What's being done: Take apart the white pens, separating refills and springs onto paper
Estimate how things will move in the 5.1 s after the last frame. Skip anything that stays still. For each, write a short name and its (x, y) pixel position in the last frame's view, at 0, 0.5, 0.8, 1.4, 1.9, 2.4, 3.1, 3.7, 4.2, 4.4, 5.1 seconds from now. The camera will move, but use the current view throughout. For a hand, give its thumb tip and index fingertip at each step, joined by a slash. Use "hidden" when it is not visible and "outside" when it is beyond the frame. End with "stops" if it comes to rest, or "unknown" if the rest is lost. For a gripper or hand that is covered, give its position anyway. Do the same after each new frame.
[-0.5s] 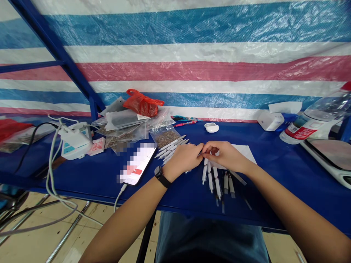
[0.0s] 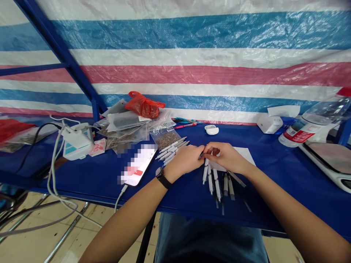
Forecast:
grey pen grip with metal tip: hidden (209, 142) (213, 144) (215, 143) (215, 141) (217, 137) (217, 139) (217, 140) stops
left hand: (200, 158)/(200, 157) (202, 152)/(205, 149) (207, 149)/(212, 147) (214, 146)/(209, 154) (213, 146)/(206, 148) (212, 145)/(207, 148) (212, 145)/(208, 149) stops
right hand: (204, 156)/(203, 157) (208, 136)/(218, 151) (212, 132)/(218, 150) (216, 133)/(225, 149) (213, 135)/(215, 141) (216, 138)/(218, 133) (213, 135)/(217, 133) (211, 137)/(218, 134) (211, 137)/(214, 135) stops

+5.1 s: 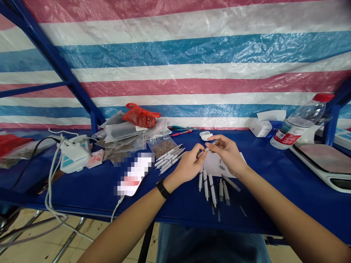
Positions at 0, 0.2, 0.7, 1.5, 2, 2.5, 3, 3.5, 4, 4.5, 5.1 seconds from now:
grey pen grip with metal tip: (208, 148) (208, 149) (207, 149) hidden hidden (207, 149) (208, 148) (207, 146) (207, 145) (208, 144) (221, 136)
left hand: (206, 153)/(203, 157) (206, 154)/(203, 157) (204, 157)/(204, 159) (204, 159)/(206, 158) (206, 165)/(209, 164) (205, 154)/(202, 157) (204, 154)/(201, 157) (204, 153)/(200, 157) stops
right hand: (203, 144)/(208, 142) (202, 144)/(207, 143) (202, 145)/(206, 144) (202, 145)/(206, 145) (200, 147)/(204, 150) (201, 146)/(209, 148) (202, 145)/(208, 145) (204, 146)/(208, 141) (204, 146)/(207, 140) (204, 147)/(208, 141) (217, 134)/(221, 133)

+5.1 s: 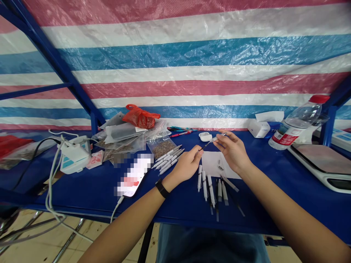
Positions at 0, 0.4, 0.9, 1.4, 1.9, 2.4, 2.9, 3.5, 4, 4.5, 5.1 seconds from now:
white pen barrel: (199, 152) (197, 151) hidden hidden hidden hidden hidden hidden hidden (201, 157) (201, 159)
grey pen grip with metal tip: (219, 137) (218, 137) (213, 142) (217, 153) (220, 158) (213, 146) (213, 146) (243, 133) (227, 140) (222, 144) (223, 144)
black pen refill: (207, 144) (203, 145) (205, 148) (203, 146) (204, 145) (203, 149) (205, 152) (219, 141) (209, 149) stops
left hand: (201, 151)/(201, 158) (201, 149)/(203, 149) (202, 153)/(205, 155) (199, 151)/(203, 153) (200, 151)/(202, 154) (201, 153)/(201, 158) (204, 157)/(205, 160) (168, 130)/(171, 132) (184, 141)/(187, 145) (204, 156)/(199, 163) (203, 156)/(196, 163)
right hand: (215, 134)/(220, 133) (214, 132)/(217, 140) (203, 143)/(211, 148) (212, 157)/(218, 160) (212, 164)/(223, 165) (203, 144)/(207, 153) (204, 148)/(210, 156) (231, 131)/(237, 143) (217, 141)/(225, 152) (210, 142)/(220, 155) (214, 138)/(224, 153)

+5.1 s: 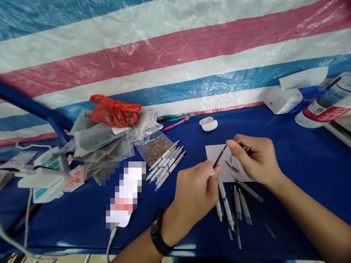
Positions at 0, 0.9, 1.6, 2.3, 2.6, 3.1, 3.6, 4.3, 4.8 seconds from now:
white pen barrel: (211, 173) (218, 169) (217, 194) (213, 194) (205, 200) hidden hidden hidden hidden
grey pen grip with metal tip: (245, 148) (242, 147) (256, 164) (239, 181) (250, 160) hidden hidden (305, 195) (292, 196)
black pen refill: (220, 156) (225, 155) (230, 178) (219, 185) (209, 182) (202, 169) (186, 171) (272, 216) (269, 215)
small metal spring: hidden hidden hidden hidden hidden hidden hidden (286, 198) (271, 199)
left hand: (213, 166)/(204, 183) (224, 164)/(217, 179) (225, 186)/(223, 204) (222, 186)/(224, 200) (216, 182)/(209, 210) (209, 176)/(203, 206) (192, 174)/(193, 204) (279, 224)/outside (277, 219)/outside
right hand: (228, 140)/(246, 159) (224, 139)/(241, 158) (243, 153)/(246, 175) (224, 169)/(240, 190) (232, 162)/(233, 167) (241, 164)/(241, 163) (243, 163)/(245, 166) (289, 189)/(275, 201) (272, 188)/(263, 202)

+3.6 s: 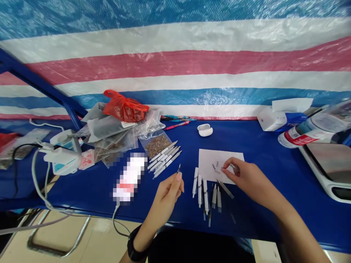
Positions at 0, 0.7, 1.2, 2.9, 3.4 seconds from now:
white pen barrel: hidden hidden hidden (171, 194) (163, 192)
grey pen grip with metal tip: hidden (245, 195) (239, 195) (255, 206) hidden
black pen refill: (179, 169) (226, 205) (223, 204) (166, 176) (157, 179)
small metal spring: hidden (235, 196) (227, 195) (165, 172) (155, 176)
left hand: (182, 173)/(180, 193) (226, 208)/(220, 248) (224, 205)/(217, 244) (172, 181)/(176, 202) (160, 181)/(169, 198)
right hand: (222, 168)/(224, 171) (236, 190)/(230, 196) (228, 189)/(224, 196) (237, 191)/(232, 193) (201, 198)/(197, 196)

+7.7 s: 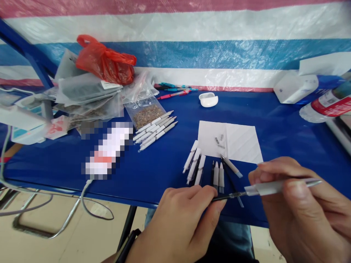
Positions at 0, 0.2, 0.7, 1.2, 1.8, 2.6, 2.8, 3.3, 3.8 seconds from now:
grey pen grip with metal tip: (280, 187) (272, 189) (233, 200) (239, 205) (261, 175) (253, 180) (239, 186) (222, 194) (226, 200)
black pen refill: (226, 197) (226, 199) hidden hidden (221, 193) (220, 199) (214, 202) hidden hidden
small metal spring: (237, 194) (236, 197) hidden hidden (234, 187) hidden hidden hidden hidden
left hand: (218, 201)/(218, 207) (220, 202)/(220, 210) (208, 204)/(213, 183) (216, 215)/(221, 204) (205, 204)/(214, 200) (207, 208)/(216, 202) (207, 208)/(219, 202) (206, 207)/(217, 212) (215, 207)/(231, 208)
right hand: (283, 182)/(264, 175) (273, 183)/(259, 175) (223, 207)/(226, 193) (232, 211)/(237, 196) (272, 167)/(262, 164) (251, 176)/(252, 167) (237, 185)/(238, 176) (215, 197)/(216, 189) (219, 204)/(219, 194)

